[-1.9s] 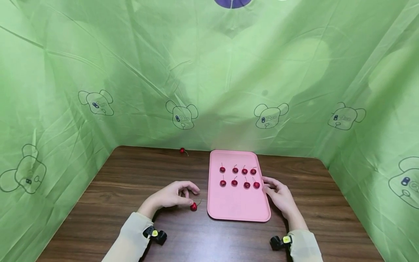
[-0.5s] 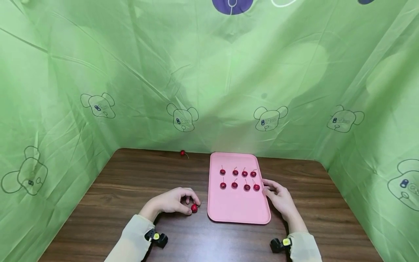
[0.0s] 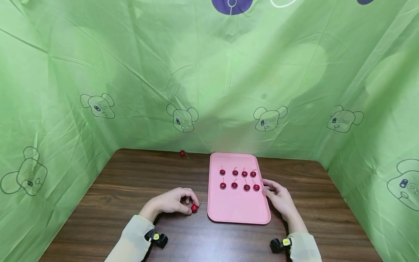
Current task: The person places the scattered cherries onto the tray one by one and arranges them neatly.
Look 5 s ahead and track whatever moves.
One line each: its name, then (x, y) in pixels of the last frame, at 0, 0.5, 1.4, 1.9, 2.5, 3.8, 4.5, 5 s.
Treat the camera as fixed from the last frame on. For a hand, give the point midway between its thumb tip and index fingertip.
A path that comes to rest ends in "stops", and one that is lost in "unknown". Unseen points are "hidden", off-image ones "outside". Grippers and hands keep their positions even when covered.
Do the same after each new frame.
red cherry with stem: (194, 208) (195, 208) (195, 206) (195, 198) (194, 179) (235, 177) (249, 184) (254, 193)
left hand: (193, 212) (194, 211) (194, 209) (193, 203) (194, 183) (236, 179) (250, 187) (255, 195)

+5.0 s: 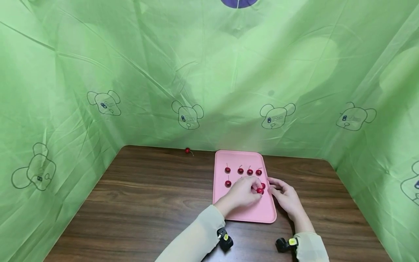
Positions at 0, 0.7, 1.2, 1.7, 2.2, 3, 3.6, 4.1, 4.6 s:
red cherry with stem: (260, 191) (265, 201) stops
left hand: (261, 194) (265, 204) (265, 205) (261, 199) (241, 184) (197, 153) (190, 152) (190, 153) (187, 156)

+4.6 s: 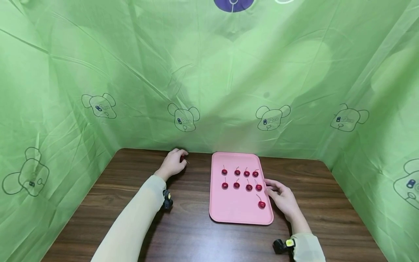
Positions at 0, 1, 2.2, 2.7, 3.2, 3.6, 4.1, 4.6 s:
red cherry with stem: (183, 156) (185, 162) (210, 164) (232, 178) (248, 195) (250, 199) (250, 202) hidden
left hand: (184, 158) (184, 164) (211, 165) (233, 178) (251, 198) (252, 202) (252, 205) unknown

